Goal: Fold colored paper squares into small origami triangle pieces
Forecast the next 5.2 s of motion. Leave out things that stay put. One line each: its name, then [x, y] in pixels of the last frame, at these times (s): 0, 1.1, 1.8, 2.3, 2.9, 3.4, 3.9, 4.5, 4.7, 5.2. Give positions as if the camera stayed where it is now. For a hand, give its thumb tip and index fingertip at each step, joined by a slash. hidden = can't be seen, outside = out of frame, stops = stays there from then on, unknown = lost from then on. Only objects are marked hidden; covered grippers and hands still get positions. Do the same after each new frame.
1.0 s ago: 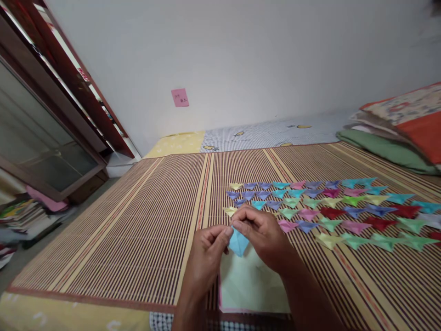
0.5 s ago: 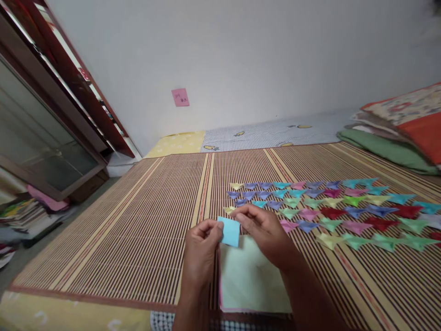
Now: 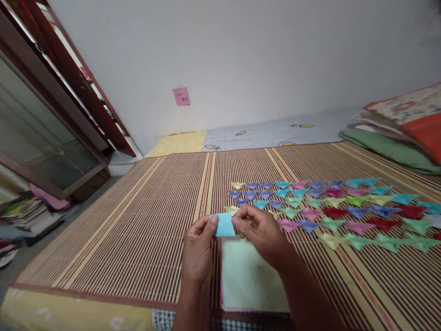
light blue folded origami paper: [225, 225] [221, 222] [226, 218] [222, 233] [222, 241] [220, 241] [220, 241] [220, 243] [223, 243] [218, 245]
left hand: [218, 216]/[221, 220] [210, 215]/[212, 225] [218, 217]/[215, 219] [217, 220]/[214, 229] [223, 224]/[217, 234] [222, 224]/[216, 233] [223, 223]/[216, 234] [222, 223]/[216, 234] [224, 222]/[221, 230] [220, 222]/[215, 231]
right hand: [232, 217]/[237, 226] [223, 225]/[230, 235] [230, 214]/[233, 230] [232, 229]/[221, 221] [232, 240]/[224, 238] [224, 243]/[220, 238] [221, 247]/[217, 245] [220, 239]/[226, 252] [222, 233]/[228, 245] [219, 239]/[219, 249]

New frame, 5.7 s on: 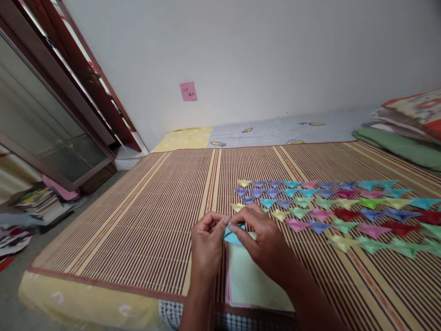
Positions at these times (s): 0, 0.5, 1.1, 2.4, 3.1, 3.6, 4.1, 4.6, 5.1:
light blue folded origami paper: [233, 235] [236, 232] [236, 228] [242, 221] [245, 228] [245, 231] [245, 234] [238, 226] [233, 225]
left hand: [231, 217]/[229, 224] [237, 222]/[234, 222] [234, 221]/[235, 229] [233, 217]/[235, 211] [235, 219]/[239, 216] [238, 219]/[240, 218] [246, 221]/[249, 230] [236, 219]/[234, 225] [231, 218]/[229, 224]
right hand: [234, 224]/[232, 230] [236, 223]/[239, 233] [238, 219]/[239, 228] [242, 213]/[241, 219] [243, 214]/[243, 220] [243, 216]/[242, 213] [243, 217]/[242, 221] [247, 208]/[242, 208] [241, 218]/[244, 231]

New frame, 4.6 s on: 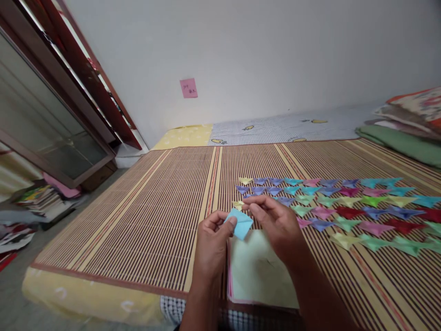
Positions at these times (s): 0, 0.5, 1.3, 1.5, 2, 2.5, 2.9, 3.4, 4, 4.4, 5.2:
light blue folded origami paper: [240, 223] [235, 222] [247, 226] [247, 221] [245, 222] [243, 226] [236, 222] [243, 217] [234, 219] [230, 215] [240, 225]
left hand: [238, 216]/[236, 223] [234, 215]/[231, 222] [243, 218]/[245, 223] [241, 214]/[241, 222] [237, 216]/[236, 224] [244, 218]/[241, 225] [236, 218]/[233, 221] [240, 219]/[236, 225] [230, 214]/[231, 210] [224, 214]/[224, 208] [232, 217]/[232, 214]
right hand: [250, 206]/[244, 205] [243, 215]/[246, 229] [246, 209]/[247, 218] [249, 208]/[249, 215] [247, 208]/[247, 216] [242, 212]/[244, 219] [239, 218]/[244, 228] [240, 215]/[240, 215] [244, 217]/[228, 220] [249, 213]/[235, 209] [238, 216]/[236, 213]

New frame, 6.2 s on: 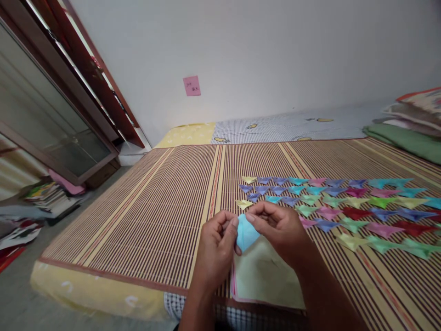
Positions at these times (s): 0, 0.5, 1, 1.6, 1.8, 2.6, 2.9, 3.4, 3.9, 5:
light blue folded origami paper: [246, 233] [246, 243] [236, 234] [225, 220] [226, 220] [227, 227] [236, 237] [235, 230] [233, 228] [226, 215]
left hand: [240, 215]/[244, 231] [247, 223]/[244, 237] [235, 215]/[233, 230] [219, 206]/[218, 223] [219, 207]/[221, 222] [224, 210]/[222, 227] [235, 219]/[231, 234] [232, 214]/[227, 219] [235, 219]/[235, 220] [228, 223]/[223, 221]
right hand: [246, 215]/[248, 222] [244, 224]/[248, 229] [235, 221]/[244, 234] [225, 231]/[233, 243] [229, 226]/[236, 241] [242, 218]/[240, 219] [240, 220]/[239, 229] [241, 221]/[247, 227] [238, 220]/[244, 223] [237, 219]/[233, 224]

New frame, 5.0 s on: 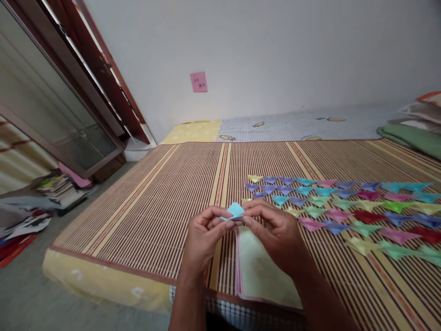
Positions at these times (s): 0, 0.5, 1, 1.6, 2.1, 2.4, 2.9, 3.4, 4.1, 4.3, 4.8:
light blue folded origami paper: [234, 212] [236, 210] [239, 211] [242, 214] [250, 218] [243, 223] [234, 214] [237, 216] [245, 225] [262, 235] [297, 317]
left hand: [236, 221]/[230, 219] [238, 213]/[231, 211] [235, 211]/[234, 214] [239, 214]/[241, 213] [246, 216]/[248, 229] [253, 223]/[251, 234] [237, 212]/[237, 224] [240, 214]/[240, 227] [245, 214]/[242, 227] [262, 229]/[255, 240] [306, 326]/[282, 321]
right hand: [245, 216]/[242, 222] [246, 214]/[245, 222] [248, 213]/[248, 216] [244, 212]/[241, 207] [252, 209]/[252, 216] [248, 215]/[248, 223] [244, 218]/[243, 229] [244, 221]/[245, 233] [251, 217]/[259, 230] [265, 226]/[277, 245] outside

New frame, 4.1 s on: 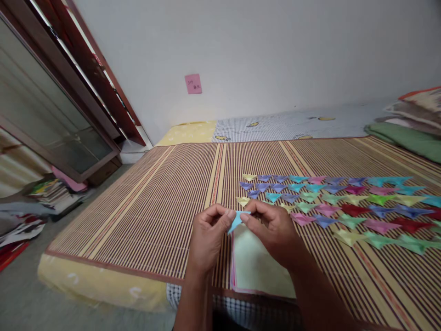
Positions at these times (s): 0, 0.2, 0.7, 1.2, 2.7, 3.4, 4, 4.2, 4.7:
light blue folded origami paper: [237, 221] [251, 230] [278, 299] hidden hidden hidden hidden hidden hidden
left hand: [236, 211]/[234, 223] [251, 223]/[246, 235] [282, 303]/[266, 304] unknown
right hand: [242, 214]/[250, 226] [255, 221]/[266, 239] outside unknown

